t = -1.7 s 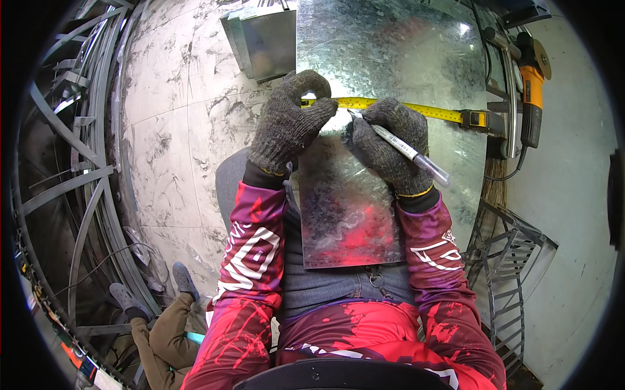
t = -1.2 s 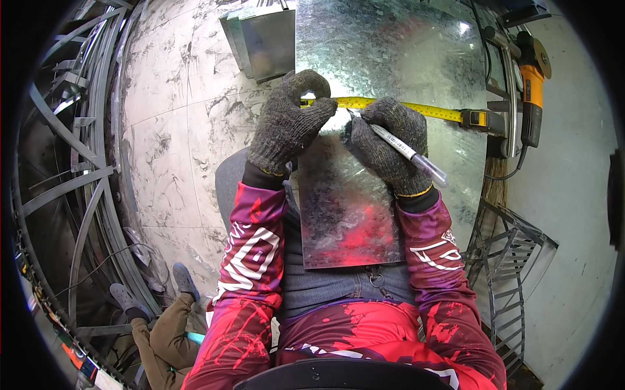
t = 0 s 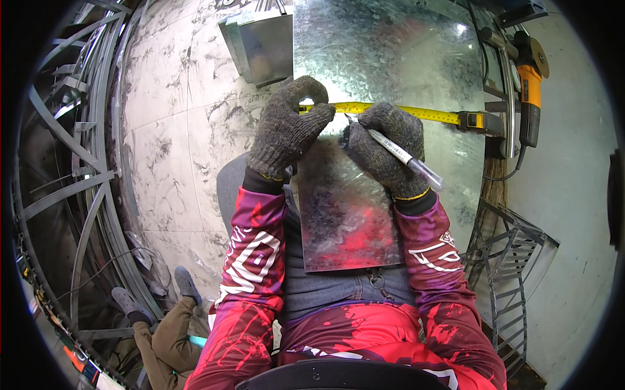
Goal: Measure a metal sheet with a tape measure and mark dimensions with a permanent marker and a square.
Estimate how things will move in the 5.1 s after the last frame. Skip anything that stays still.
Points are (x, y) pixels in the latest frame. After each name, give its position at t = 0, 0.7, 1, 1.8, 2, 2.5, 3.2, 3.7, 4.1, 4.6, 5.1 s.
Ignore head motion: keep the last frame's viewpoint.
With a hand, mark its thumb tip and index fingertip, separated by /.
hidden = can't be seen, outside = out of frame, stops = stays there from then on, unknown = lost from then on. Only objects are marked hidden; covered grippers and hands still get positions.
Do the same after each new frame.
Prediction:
yellow tape measure: (428, 114) (402, 112) (405, 93) (397, 132) (398, 137) (399, 139) (402, 140) (404, 143) (418, 145) (434, 148) (434, 149)
white permanent marker: (395, 150) (443, 167) (477, 111) (471, 160) (469, 164) (471, 167) (472, 170) (476, 173) (468, 197) (402, 169) (402, 173)
left hand: (326, 108)/(321, 102) (332, 108)/(323, 104) (327, 87)/(324, 86) (308, 122)/(307, 103) (311, 128)/(310, 112) (317, 130)/(313, 123) (320, 130)/(316, 127) (325, 136)/(322, 129) unknown
right hand: (352, 131)/(365, 126) (426, 116)/(437, 107) (453, 98)/(480, 80) (452, 140)/(484, 131) (451, 141)/(483, 134) (454, 144)/(487, 138) (455, 144)/(491, 139) (458, 147)/(497, 142) (445, 169)/(441, 152) (360, 151)/(369, 140) (355, 158)/(365, 150)

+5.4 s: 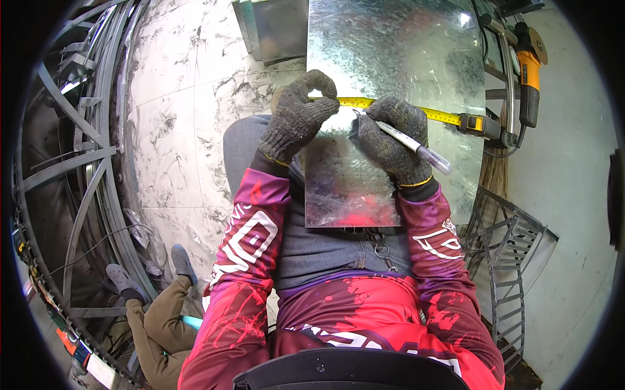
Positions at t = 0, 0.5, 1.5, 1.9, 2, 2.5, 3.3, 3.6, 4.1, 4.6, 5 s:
yellow tape measure: (436, 115) (435, 115) (433, 115) (434, 114) (435, 114) (434, 115) (443, 117) (407, 104) (398, 148) (416, 130) (420, 131)
white permanent marker: (403, 139) (401, 141) (399, 141) (400, 141) (400, 141) (399, 142) (415, 151) (475, 137) (463, 174) (481, 142) (486, 149)
left hand: (334, 102)/(332, 98) (336, 104)/(333, 97) (334, 104)/(332, 98) (334, 104)/(332, 99) (335, 105)/(332, 99) (336, 105)/(332, 99) (337, 102)/(333, 97) (333, 95)/(331, 92) (328, 142)/(322, 137) (352, 127)/(346, 122) (349, 128)/(345, 120)
right hand: (358, 125)/(369, 120) (356, 125)/(366, 119) (356, 124)/(366, 119) (357, 125)/(368, 119) (357, 125)/(368, 119) (356, 127)/(367, 121) (387, 114)/(392, 107) (462, 112)/(492, 103) (451, 149)/(482, 141) (466, 127)/(493, 112) (474, 133)/(500, 121)

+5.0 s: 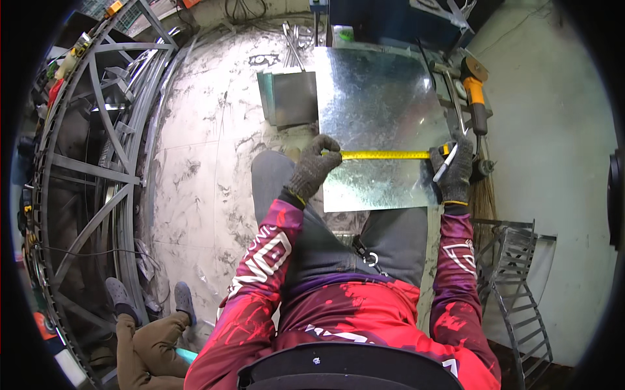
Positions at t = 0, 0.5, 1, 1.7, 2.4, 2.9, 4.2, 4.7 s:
yellow tape measure: (391, 155) (390, 155) (391, 159) (392, 159) (393, 159) (424, 155) (411, 155) (412, 156)
white permanent marker: (447, 160) (448, 164) (451, 167) (452, 167) (451, 168) (408, 169) (391, 179) (391, 181)
right hand: (435, 151)/(451, 134) (435, 153)/(456, 136) (435, 154)/(460, 140) (436, 154)/(460, 137) (437, 155)/(460, 139) (381, 160)/(380, 148) (360, 175)/(368, 168) (360, 179)/(367, 171)

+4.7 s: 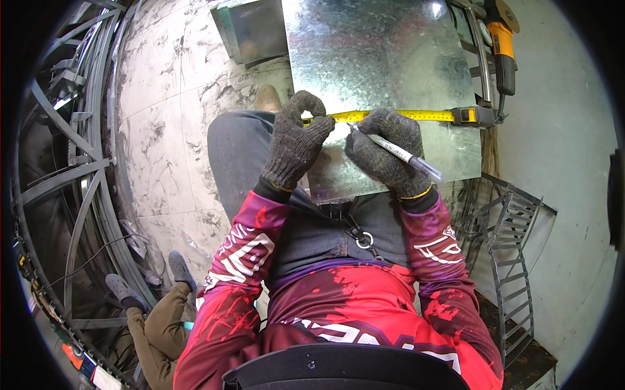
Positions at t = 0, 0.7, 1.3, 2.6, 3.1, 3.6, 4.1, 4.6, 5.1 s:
yellow tape measure: (425, 115) (425, 115) (439, 116) (404, 150) (403, 154) (428, 152) stops
white permanent marker: (394, 149) (396, 152) (422, 153) (473, 164) (484, 174) (402, 186) (402, 191) (401, 194) (397, 194)
left hand: (330, 121)/(321, 117) (329, 121)/(320, 117) (331, 119)/(321, 116) (330, 155)/(322, 149) (334, 156)/(325, 152) stops
right hand: (353, 144)/(363, 135) (352, 143)/(362, 135) (382, 129)/(388, 120) (458, 142)/(479, 121) (477, 146)/(494, 131) (365, 171)/(370, 155) (361, 179)/(369, 172) (360, 184)/(366, 175) (357, 185)/(364, 173)

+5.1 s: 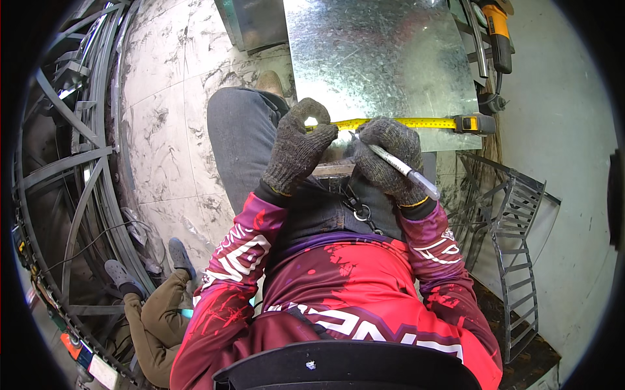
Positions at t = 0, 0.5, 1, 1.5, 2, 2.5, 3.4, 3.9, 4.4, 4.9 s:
yellow tape measure: (426, 123) (426, 122) (426, 123) (423, 122) (426, 116) (406, 123) (409, 121) (403, 117) (400, 122) (399, 120)
white permanent marker: (395, 163) (394, 162) (394, 163) (393, 162) (397, 155) (490, 147) (476, 123) (470, 115) stops
left hand: (334, 130)/(325, 125) (335, 131)/(324, 125) (334, 129)/(326, 126) (333, 128)/(325, 126) (332, 122)/(325, 120) (340, 126)/(332, 121) (330, 105)/(328, 96) (261, 91)/(250, 79) (265, 94)/(257, 88) (264, 92)/(256, 87)
right hand: (355, 154)/(361, 141) (354, 154)/(361, 142) (354, 154)/(361, 143) (353, 154)/(360, 143) (358, 146)/(364, 138) (476, 119)/(495, 107) (463, 102)/(480, 86) (458, 93)/(472, 83) stops

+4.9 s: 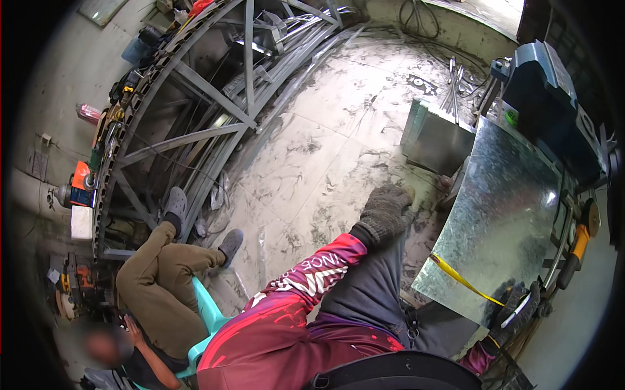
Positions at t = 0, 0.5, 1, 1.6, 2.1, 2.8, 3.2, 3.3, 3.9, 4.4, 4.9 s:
left hand: (411, 211)/(408, 202) (411, 212)/(407, 203) (406, 210)/(405, 197) (409, 212)/(407, 203) (411, 210)/(408, 202) (409, 207)/(407, 187) (405, 202)/(391, 162) (405, 203)/(391, 163) (401, 195)/(384, 160) (404, 199)/(383, 158) (406, 202)/(390, 163)

